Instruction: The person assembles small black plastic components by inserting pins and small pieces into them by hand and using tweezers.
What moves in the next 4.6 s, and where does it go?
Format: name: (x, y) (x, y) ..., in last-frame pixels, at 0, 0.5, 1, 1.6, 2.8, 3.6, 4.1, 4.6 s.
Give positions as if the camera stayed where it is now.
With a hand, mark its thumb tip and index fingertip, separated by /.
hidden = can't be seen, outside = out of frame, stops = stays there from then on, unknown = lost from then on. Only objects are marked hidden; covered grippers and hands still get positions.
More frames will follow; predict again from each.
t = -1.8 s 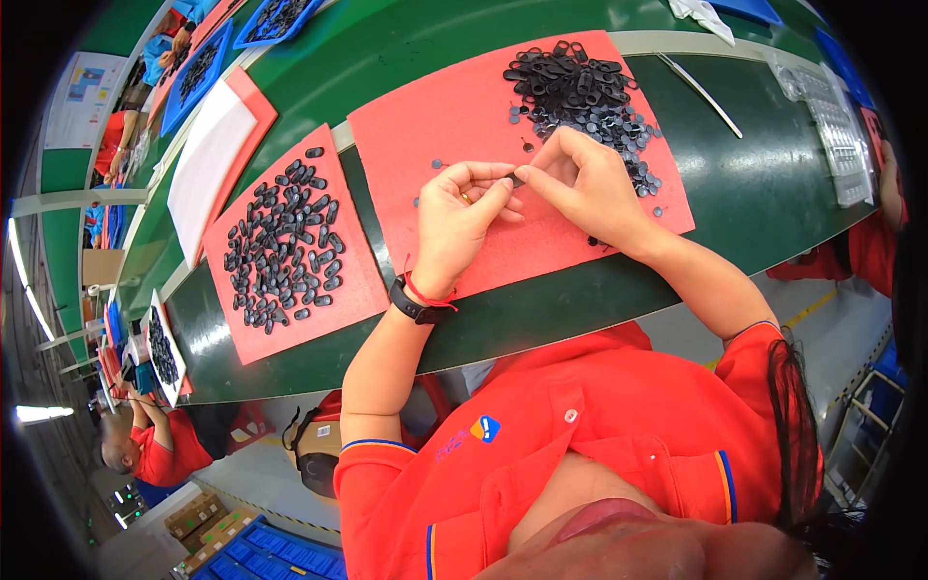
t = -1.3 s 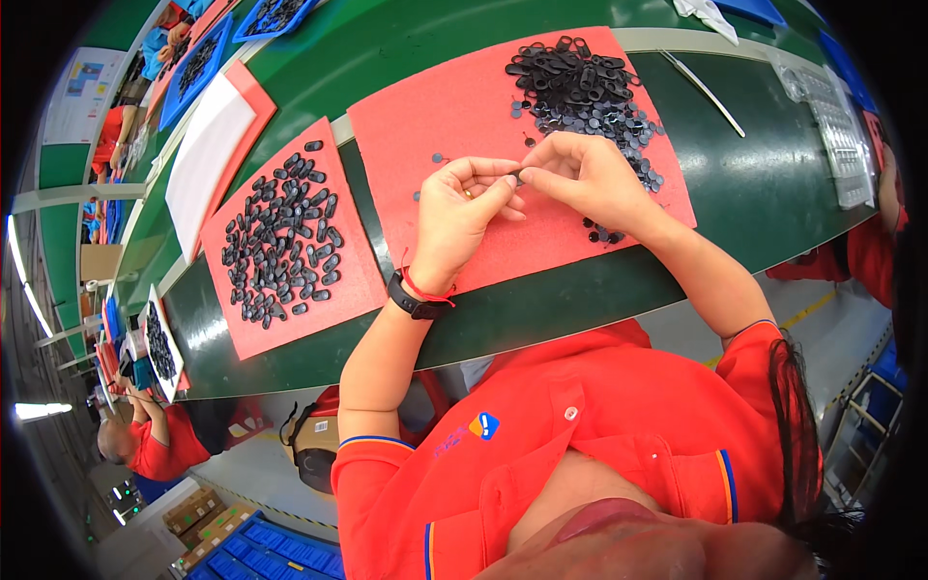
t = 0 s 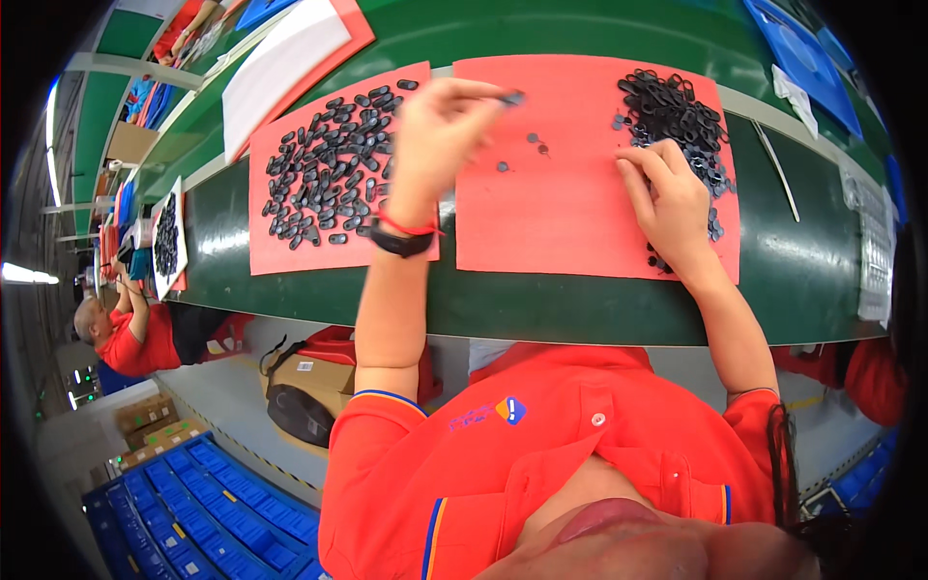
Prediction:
black oval plastic shell: (512, 99) (325, 118) hidden hidden hidden hidden hidden hidden
black oval plastic shell: hidden hidden hidden hidden (549, 164) (565, 175) stops
small round disc with wire pins: (532, 138) (532, 138) hidden hidden (587, 172) (578, 177) stops
left hand: (495, 107)/(494, 99) (337, 115)/(328, 108) (644, 93)/(653, 63) (597, 107)/(599, 93) (549, 153)/(553, 140) (566, 175)/(567, 159) (563, 175)/(565, 164) (563, 178)/(565, 170)
right hand: (624, 168)/(625, 160) (590, 173)/(566, 149) (571, 181)/(568, 171) (583, 189)/(580, 178) (597, 176)/(593, 168) (590, 184)/(591, 176) stops

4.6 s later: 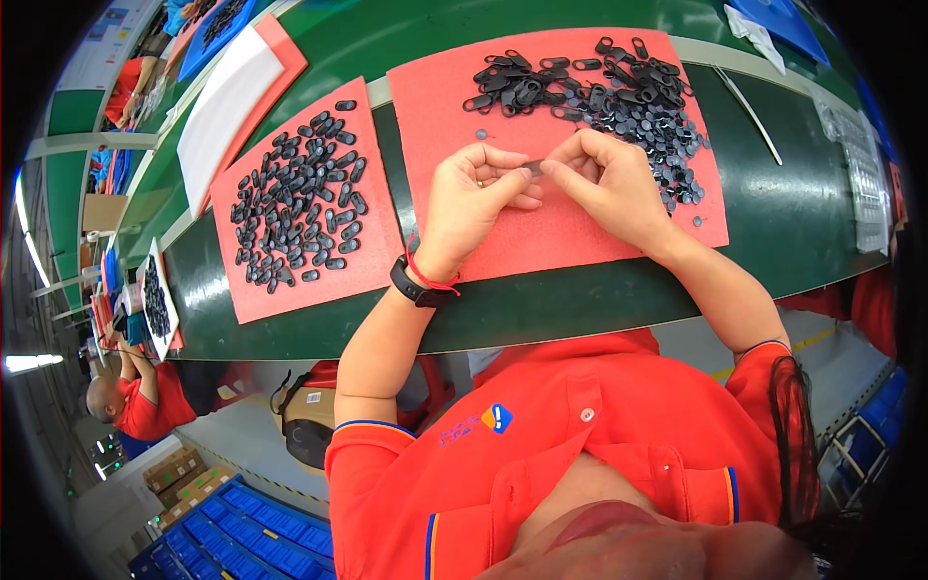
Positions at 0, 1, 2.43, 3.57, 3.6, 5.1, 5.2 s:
black oval plastic shell: (532, 170) (537, 182) (540, 187) (402, 120) (367, 125) hidden hidden
left hand: (524, 169)/(525, 160) (533, 180)/(533, 173) (536, 182)/(535, 179) (392, 110)/(395, 104) (369, 118)/(369, 110) outside outside
right hand: (554, 167)/(559, 165) (550, 179)/(551, 179) (552, 182)/(555, 186) (548, 165)/(548, 166) (548, 169)/(547, 167) (530, 214)/(533, 202) (531, 207)/(535, 196)

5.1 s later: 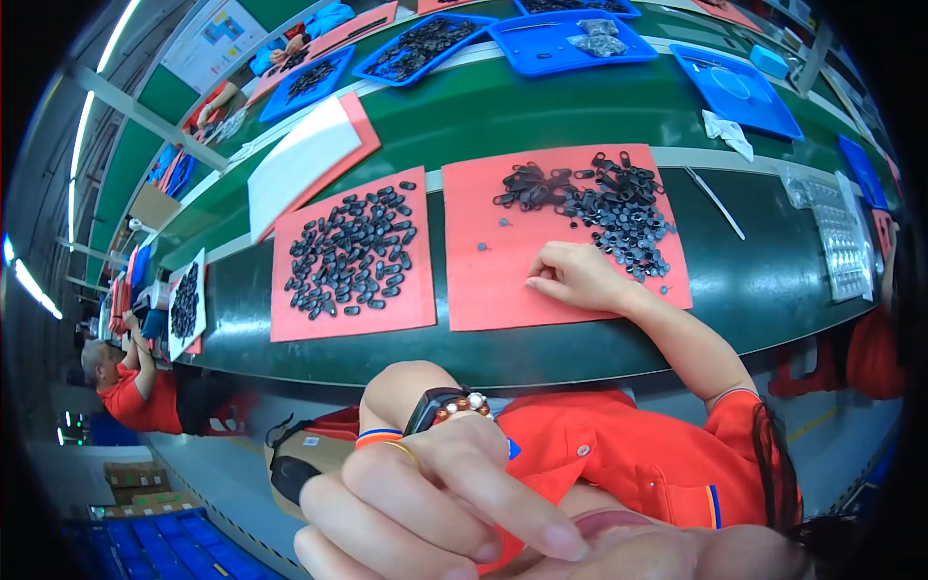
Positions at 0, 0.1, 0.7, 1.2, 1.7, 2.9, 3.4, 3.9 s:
left hand: outside outside outside outside outside (424, 231)/(423, 218) (489, 212)/(485, 201) (503, 209)/(498, 199)
right hand: (535, 283)/(538, 275) (536, 278)/(539, 270) (536, 270)/(539, 261) (539, 267)/(543, 258) (543, 262)/(549, 255) (545, 281)/(549, 274) (578, 219)/(581, 213) (588, 211)/(587, 204)

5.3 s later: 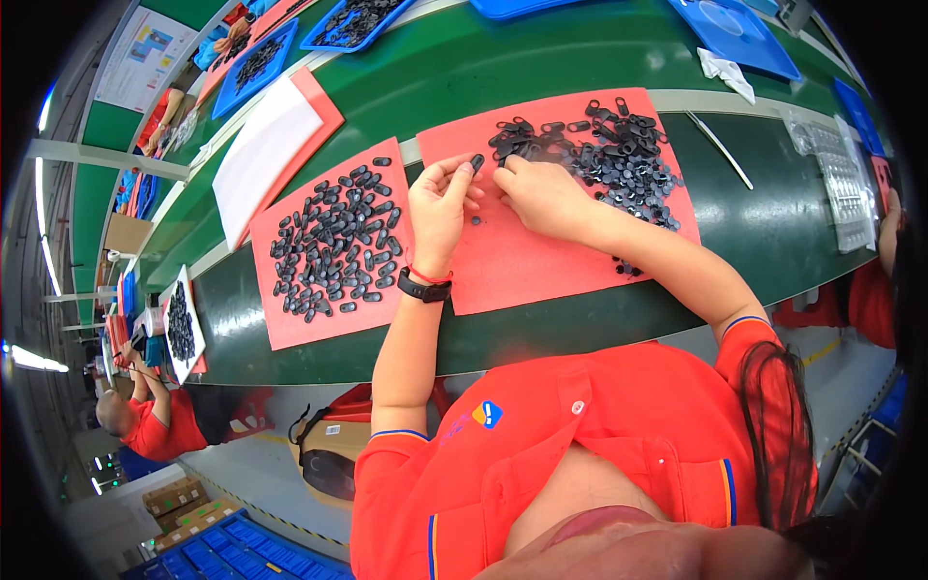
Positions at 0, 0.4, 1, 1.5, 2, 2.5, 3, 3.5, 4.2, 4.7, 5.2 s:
black oval plastic shell: (476, 164) (476, 172) (540, 201) (542, 200) (545, 203) (545, 206) (545, 211) (548, 217) (549, 219) (521, 200) (326, 203)
small round disc with wire pins: hidden (513, 192) (554, 195) (549, 198) (549, 201) (548, 204) (546, 209) (550, 215) hidden hidden hidden
left hand: (469, 165)/(473, 156) (470, 173)/(480, 155) (532, 197)/(528, 189) (533, 199)/(535, 192) (538, 204)/(538, 197) (538, 206)/(539, 199) (538, 209)/(539, 201) (546, 215)/(547, 209) (547, 217)/(546, 214) (501, 198)/(501, 192) (338, 193)/(327, 193)
right hand: (507, 197)/(507, 185) (524, 205)/(520, 197) (560, 197)/(557, 191) (558, 202)/(563, 201) (557, 202)/(565, 203) (558, 203)/(567, 205) (554, 207)/(559, 205) (555, 214)/(557, 218) (556, 221)/(559, 221) (550, 224)/(554, 219) (524, 231)/(503, 212)

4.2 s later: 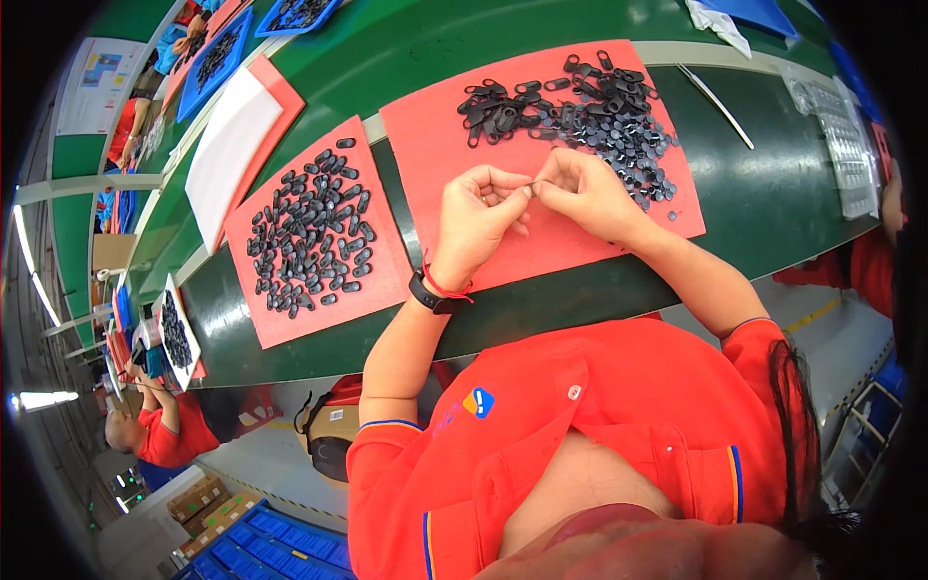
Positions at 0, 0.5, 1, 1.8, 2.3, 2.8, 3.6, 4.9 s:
black oval plastic shell: (531, 188) (498, 171) (296, 193) hidden hidden hidden hidden hidden
black oval plastic shell: hidden hidden hidden hidden (488, 125) (499, 134) (497, 141) (521, 164)
left hand: (528, 187)/(527, 183) (476, 170)/(476, 163) (307, 181)/(295, 183) (481, 120)/(477, 115) (490, 135)/(485, 128) (501, 140)/(495, 132) (499, 153)/(498, 125) (511, 159)/(513, 151)
right hand: (539, 190)/(542, 189) (533, 193)/(536, 188) (505, 204)/(480, 185) (540, 188)/(526, 183) (536, 185)/(532, 182) (543, 169)/(530, 159) (545, 158)/(538, 145) (536, 165)/(542, 162)

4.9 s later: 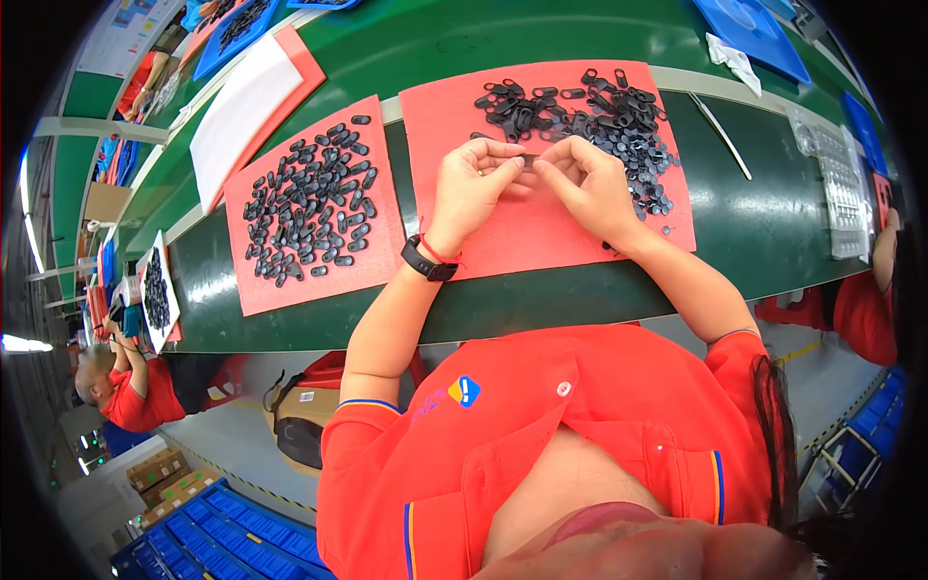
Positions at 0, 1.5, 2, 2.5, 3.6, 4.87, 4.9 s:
metal tweezers: (722, 135) (722, 135) (722, 135) (722, 135) (722, 135) (708, 108) (713, 106)
black oval plastic shell: (528, 162) (534, 174) (535, 180) (543, 178) hidden hidden hidden
black oval plastic shell: (480, 136) (480, 136) (480, 136) (480, 136) (480, 136) (510, 157) (509, 159)
left hand: (519, 156)/(521, 150) (529, 170)/(530, 165) (532, 175)/(531, 171) (537, 176)/(537, 171) (462, 134)/(452, 129) (508, 163)/(509, 144) (508, 164)/(510, 145)
right hand: (542, 165)/(548, 164) (541, 171)/(545, 172) (541, 178)/(548, 178) (546, 175)/(552, 175) (588, 124)/(591, 120) (709, 110)/(721, 105) (713, 106)/(724, 102)

